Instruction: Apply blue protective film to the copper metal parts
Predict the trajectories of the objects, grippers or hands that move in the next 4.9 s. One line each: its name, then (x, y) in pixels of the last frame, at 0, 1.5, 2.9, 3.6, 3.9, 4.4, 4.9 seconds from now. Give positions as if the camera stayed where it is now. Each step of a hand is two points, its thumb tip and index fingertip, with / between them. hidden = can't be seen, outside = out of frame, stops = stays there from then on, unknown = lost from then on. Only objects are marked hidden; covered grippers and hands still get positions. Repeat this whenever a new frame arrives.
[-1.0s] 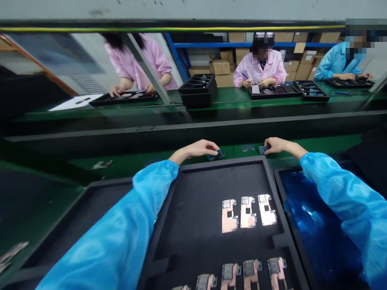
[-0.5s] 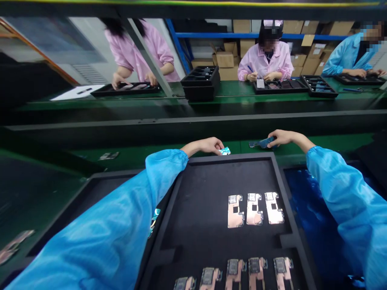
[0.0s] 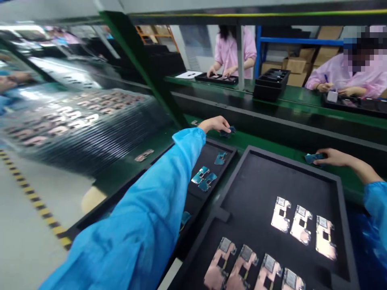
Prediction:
copper plate with blue film: (229, 130) (180, 163) (160, 166) (172, 168) (162, 166) (162, 164) hidden
copper plate with blue film: (313, 158) (212, 150) (208, 143) (203, 150) (200, 151) (201, 152) (194, 150)
left hand: (232, 134)/(229, 131) (198, 162)/(194, 160) (187, 160)/(181, 160) (187, 165)/(187, 162) (183, 158)/(183, 158) (179, 159)/(182, 156) (184, 156)/(186, 155)
right hand: (311, 164)/(316, 162) (216, 152)/(211, 150) (213, 140)/(208, 141) (206, 147)/(204, 148) (202, 153)/(202, 149) (201, 156)/(202, 151) (197, 143)/(202, 138)

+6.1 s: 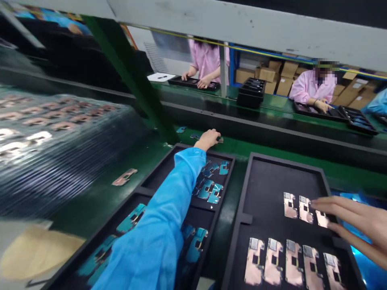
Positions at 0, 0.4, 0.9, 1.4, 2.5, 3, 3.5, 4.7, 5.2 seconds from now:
copper metal plate: (219, 139) (228, 164) hidden outside outside outside outside (278, 198) (279, 200)
blue protective film piece: hidden hidden hidden hidden hidden outside outside (372, 242) hidden
left hand: (224, 143)/(222, 141) (236, 162)/(229, 159) unknown

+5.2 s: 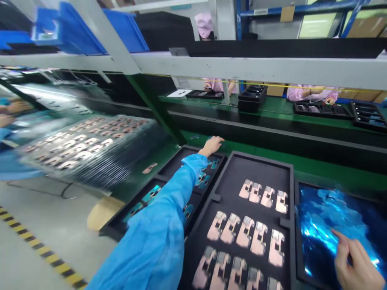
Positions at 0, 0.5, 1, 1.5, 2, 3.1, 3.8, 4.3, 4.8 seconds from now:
copper metal plate: (221, 141) (221, 136) (265, 266) outside outside (257, 250) (239, 183) stops
blue protective film piece: hidden hidden hidden hidden (288, 289) (273, 279) (344, 235) hidden hidden
left hand: (222, 144)/(224, 143) (226, 141)/(223, 140) (265, 280)/(264, 261) outside/(275, 286) outside/(284, 278) (255, 252)/(248, 231) (233, 183)/(238, 179) (234, 143)/(228, 144) (229, 144)/(224, 146)

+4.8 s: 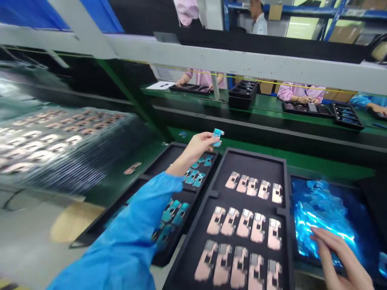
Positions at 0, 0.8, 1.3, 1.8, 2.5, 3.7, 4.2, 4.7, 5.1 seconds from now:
copper metal plate: (217, 137) (275, 270) (275, 272) (270, 266) (227, 176) (228, 177) stops
copper metal plate: hidden hidden hidden hidden hidden hidden (227, 144) (225, 137) (251, 201)
blue protective film piece: hidden hidden hidden (269, 274) (331, 214) hidden hidden hidden hidden
left hand: (225, 140)/(219, 142) (274, 273)/(273, 279) (274, 270)/(275, 268) (268, 270)/(266, 247) (222, 178)/(225, 170) (224, 175)/(229, 172) (220, 143)/(221, 142) (233, 140)/(229, 138) (258, 218)/(253, 206)

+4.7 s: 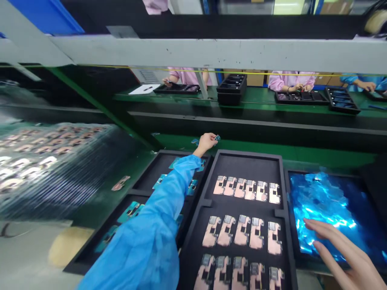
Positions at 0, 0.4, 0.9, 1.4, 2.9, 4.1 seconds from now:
copper metal plate: (216, 139) (243, 216) (272, 273) (273, 266) (273, 168) (275, 169)
blue protective film piece: hidden hidden hidden (274, 270) (333, 204) hidden
left hand: (225, 141)/(221, 139) (251, 235)/(245, 220) (274, 284)/outside (274, 270)/(268, 251) (275, 168)/(270, 166) unknown
right hand: (318, 251)/(307, 231) (271, 254)/(269, 224) (279, 279)/(274, 270) (284, 263)/(274, 251) (335, 206)/(329, 197) (325, 197)/(323, 190)

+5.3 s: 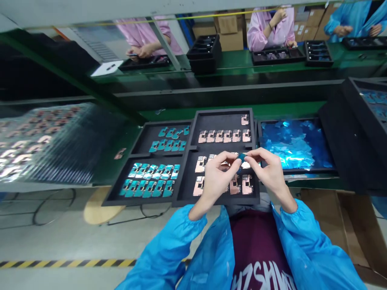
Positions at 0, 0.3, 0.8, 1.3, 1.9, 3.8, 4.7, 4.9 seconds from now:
copper metal plate: (242, 160) (239, 166) (236, 163) (212, 137) (234, 117) stops
copper plate with blue film: hidden hidden hidden hidden hidden (185, 137) (240, 162) (238, 162)
blue protective film piece: hidden hidden (239, 166) (247, 162) (285, 140) hidden hidden hidden
left hand: (241, 160)/(240, 162) (239, 163)/(241, 157) (235, 163)/(235, 155) (216, 136)/(215, 136) (235, 118)/(232, 118) (191, 144)/(186, 134) (238, 162)/(238, 161) (238, 160)/(236, 159)
right hand: (246, 157)/(245, 160) (247, 158)/(242, 154) (247, 166)/(239, 166) (264, 159)/(260, 157) (285, 140)/(284, 138) (277, 139)/(276, 134) (243, 156)/(239, 158) (241, 159)/(237, 155)

